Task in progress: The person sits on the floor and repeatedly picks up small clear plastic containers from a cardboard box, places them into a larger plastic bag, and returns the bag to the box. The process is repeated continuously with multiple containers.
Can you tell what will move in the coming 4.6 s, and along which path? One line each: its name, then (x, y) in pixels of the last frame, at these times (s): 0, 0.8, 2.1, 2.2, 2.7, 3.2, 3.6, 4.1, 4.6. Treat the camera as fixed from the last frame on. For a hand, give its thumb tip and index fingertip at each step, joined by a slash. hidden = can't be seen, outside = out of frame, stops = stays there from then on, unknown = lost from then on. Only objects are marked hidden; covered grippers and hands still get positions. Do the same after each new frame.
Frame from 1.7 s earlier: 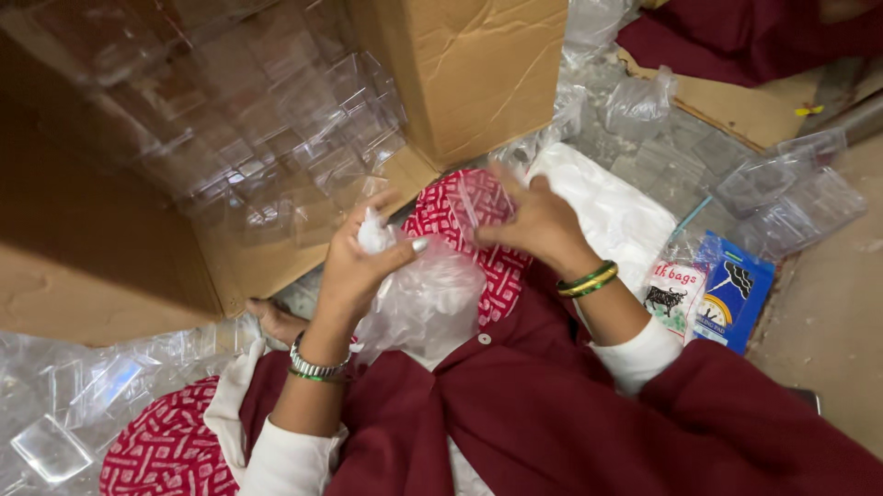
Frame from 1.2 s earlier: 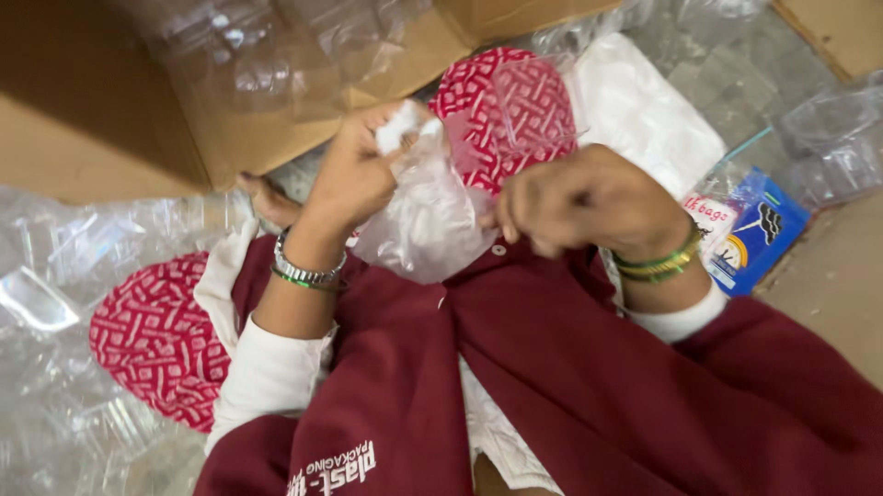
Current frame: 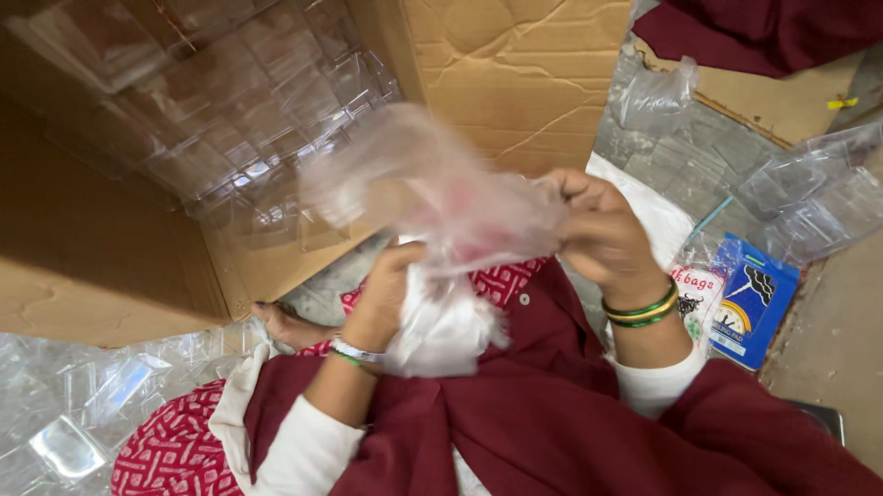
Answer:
bunch of thin plastic bags: (439, 320) (448, 328) (407, 279) (408, 280) (359, 319) (337, 352) (343, 359) (426, 324) (429, 324)
small clear plastic container: hidden hidden hidden hidden (270, 200) (276, 273) (373, 279) (453, 238) (471, 237)
single clear plastic bag: (435, 193) (557, 206) hidden hidden hidden hidden hidden hidden hidden
left hand: (427, 248)/(439, 248) (461, 246)/(464, 236) (378, 223)/(360, 197) (385, 224)/(367, 196) (268, 296)/(270, 288) (248, 308)/(257, 270) (319, 272)/(352, 271) (425, 247)/(427, 215) (426, 234)/(428, 213)
right hand: (548, 213)/(530, 196) (530, 233)/(524, 216) (626, 111)/(628, 112) (517, 155)/(518, 154) (282, 236)/(262, 170) (288, 307)/(274, 244) (430, 225)/(426, 198) (480, 277)/(480, 172) (494, 282)/(487, 179)

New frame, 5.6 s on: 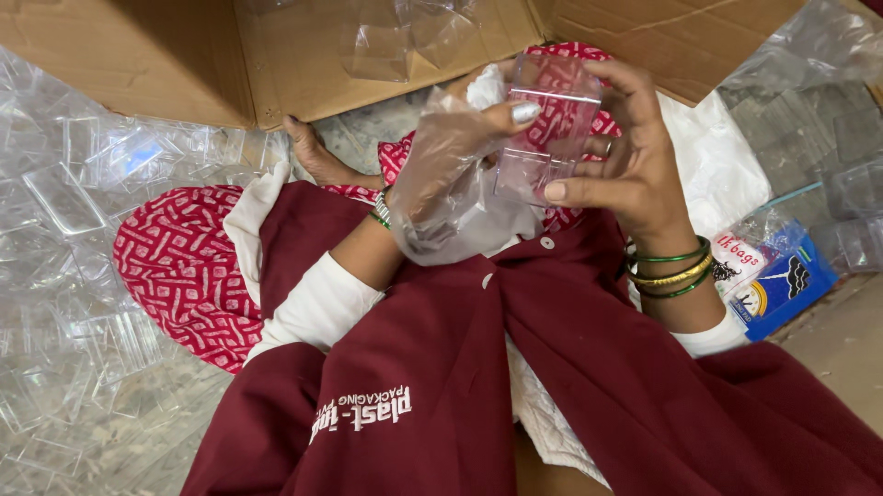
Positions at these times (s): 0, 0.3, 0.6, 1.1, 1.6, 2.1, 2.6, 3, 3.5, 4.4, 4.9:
bunch of thin plastic bags: (462, 193) (458, 189) (456, 188) (457, 187) (455, 188) (475, 190) (396, 99) (387, 101) (485, 84) (508, 164) (496, 172)
small clear plastic container: (549, 131) (558, 127) (551, 135) (549, 139) (550, 148) (566, 123) (560, 121) (564, 120) (585, 115) stops
single clear plastic bag: hidden hidden hidden hidden hidden hidden (507, 168) (497, 178) (402, 74) (339, 65) (343, 115)
left hand: (512, 121)/(527, 103) (520, 127)/(526, 93) (524, 123)/(528, 81) (522, 131)/(526, 78) (528, 127)/(544, 77) (542, 91)/(539, 43) (548, 90)/(539, 25) (511, 70)/(519, 46) (498, 124)/(493, 101) (519, 136)/(520, 114) (508, 103)/(508, 79)
right hand: (555, 191)/(594, 69) (561, 186)/(611, 52) (551, 197)/(590, 76) (545, 202)/(594, 89) (542, 214)/(597, 101) (558, 169)/(615, 43) (592, 119)/(577, 114) (582, 104)/(588, 70) (580, 143)/(572, 146) (570, 169)/(564, 165) (541, 139)/(543, 141)

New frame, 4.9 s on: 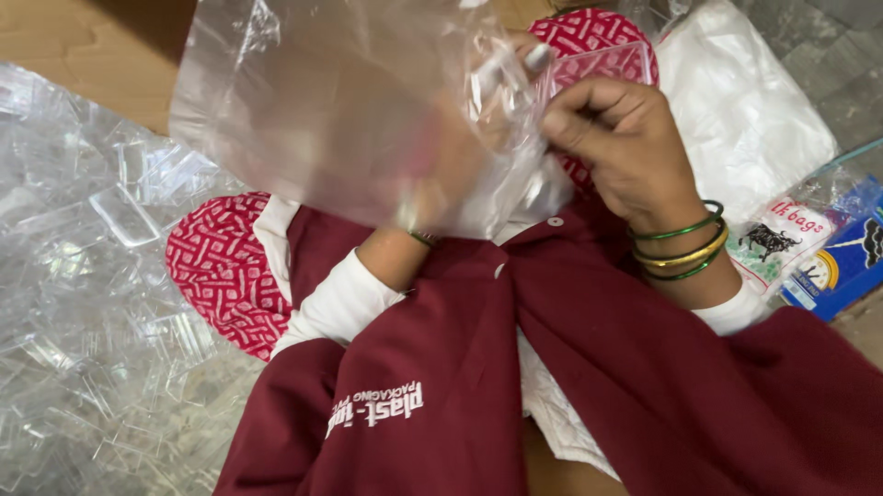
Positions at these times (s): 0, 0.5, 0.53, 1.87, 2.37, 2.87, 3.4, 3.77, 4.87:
bunch of thin plastic bags: (510, 152) (508, 168) (509, 167) (431, 153) (464, 172) (416, 141) (408, 164) (405, 150) (425, 152)
small clear plastic container: (603, 80) (603, 80) (603, 80) (554, 130) (797, 16) hidden hidden hidden hidden
small clear plastic container: hidden hidden hidden hidden hidden hidden hidden (440, 15) (421, 61)
single clear plastic bag: (352, 110) (445, 83) (439, 82) (545, 97) (796, 10) hidden hidden hidden hidden
left hand: (516, 78)/(514, 52) (509, 105)/(506, 67) (507, 104)/(506, 69) (509, 120)/(510, 130) (522, 97)/(499, 86) (354, 58)/(363, 56) (343, 102)/(362, 102) (335, 90)/(343, 76) (390, 85)/(383, 74)
right hand: (552, 111)/(555, 113) (531, 92)/(529, 99) (542, 88)/(535, 94) (603, 134)/(599, 98) (748, 44)/(825, 9) outside (402, 40)/(389, 3) (434, 29)/(438, 4) (452, 61)/(442, 45)

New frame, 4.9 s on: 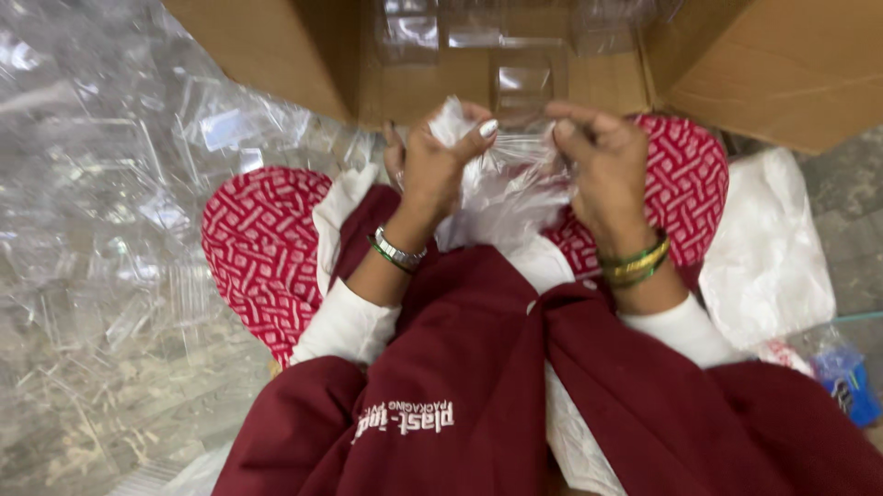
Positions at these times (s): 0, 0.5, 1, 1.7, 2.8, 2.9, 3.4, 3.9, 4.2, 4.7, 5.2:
bunch of thin plastic bags: (497, 200) (492, 185) (488, 172) (486, 177) (457, 175) (463, 171) (469, 182) (466, 197) stops
small clear plastic container: (527, 117) (543, 70) (530, 87) (594, 211) hidden hidden hidden hidden hidden hidden hidden
small clear plastic container: hidden hidden hidden hidden hidden hidden (494, 76) (472, 118) (463, 124) (468, 127) (471, 123)
single clear plastic bag: (517, 172) (530, 153) (516, 134) (584, 271) hidden hidden hidden hidden hidden hidden hidden
left hand: (489, 127)/(485, 115) (485, 84)/(493, 80) (488, 68)/(490, 69) (572, 161)/(564, 168) (425, 98)/(426, 105) (428, 95)/(430, 101) (431, 93)/(459, 82) (446, 116)/(454, 88) (444, 111)/(467, 90) (445, 110)/(464, 88) (452, 113)/(468, 86)
right hand: (557, 129)/(553, 111) (605, 45)/(604, 29) (572, 75)/(566, 47) (655, 190)/(616, 166) unknown

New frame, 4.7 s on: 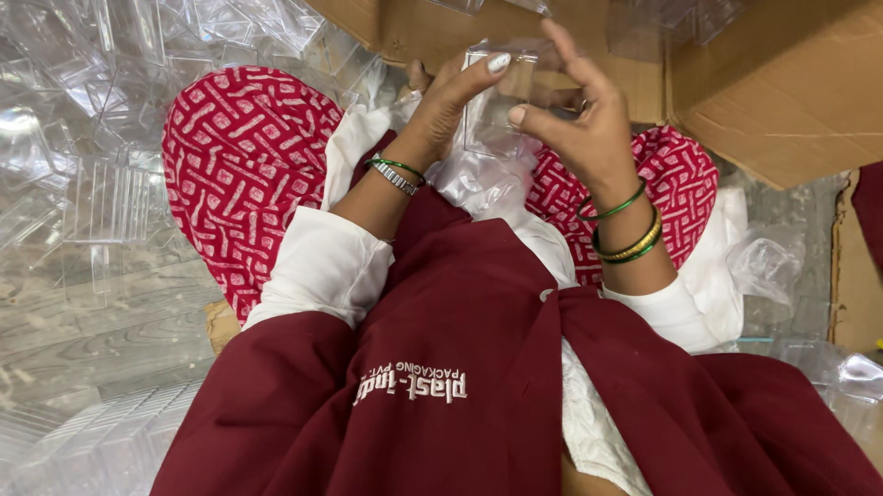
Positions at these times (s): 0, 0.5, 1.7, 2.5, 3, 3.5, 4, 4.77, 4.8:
small clear plastic container: (510, 90) (514, 87) (502, 98) (504, 116) (501, 123) (508, 109) (507, 101) (508, 110) (508, 110)
left hand: (492, 64)/(506, 47) (497, 69)/(510, 47) (484, 88)/(506, 56) (493, 104)/(501, 67) (486, 100)/(506, 73) (484, 103)/(495, 54) (491, 85)/(501, 49) (488, 100)/(509, 64) (486, 100)/(509, 64)
right hand: (516, 117)/(549, 22) (528, 112)/(572, 18) (511, 139)/(541, 54) (519, 145)/(540, 65) (505, 148)/(529, 70) (500, 158)/(550, 65) (517, 137)/(552, 41) (508, 147)/(543, 58) (507, 148)/(543, 58)

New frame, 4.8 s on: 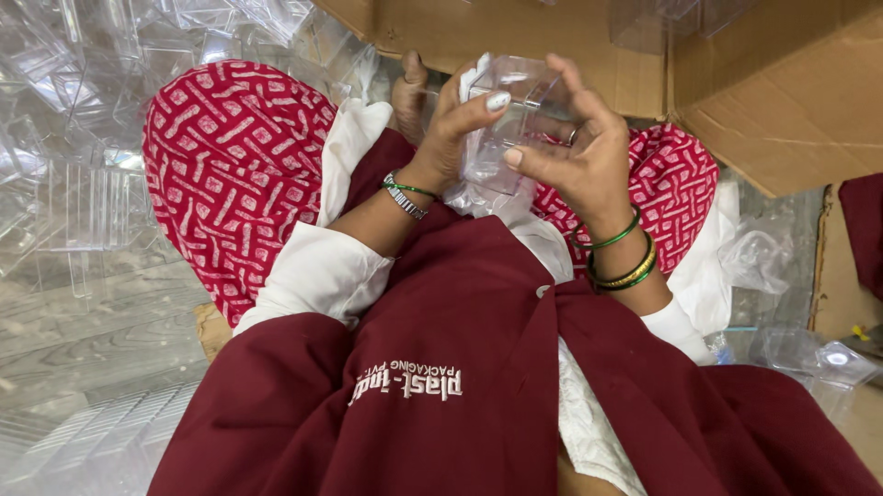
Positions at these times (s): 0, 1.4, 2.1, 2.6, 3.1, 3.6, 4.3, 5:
bunch of thin plastic bags: (486, 186) (477, 156) (485, 175) (482, 179) (486, 180) (485, 183) (484, 185) (488, 174)
small clear plastic container: (513, 113) (485, 73) (505, 90) (509, 99) (508, 100) (503, 109) (502, 111) (503, 86)
left hand: (490, 104)/(514, 63) (406, 36)/(476, 35) (481, 78)/(489, 29) (478, 81)/(502, 39) (483, 86)/(528, 45) (477, 100)/(505, 56) (480, 106)/(512, 59) (481, 74)/(489, 44)
right hand: (512, 155)/(551, 59) (534, 161)/(557, 87) (512, 136)/(582, 35) (506, 158)/(548, 53) (506, 157)/(542, 46) (498, 164)/(537, 60) (499, 170)/(547, 57) (523, 116)/(553, 16)

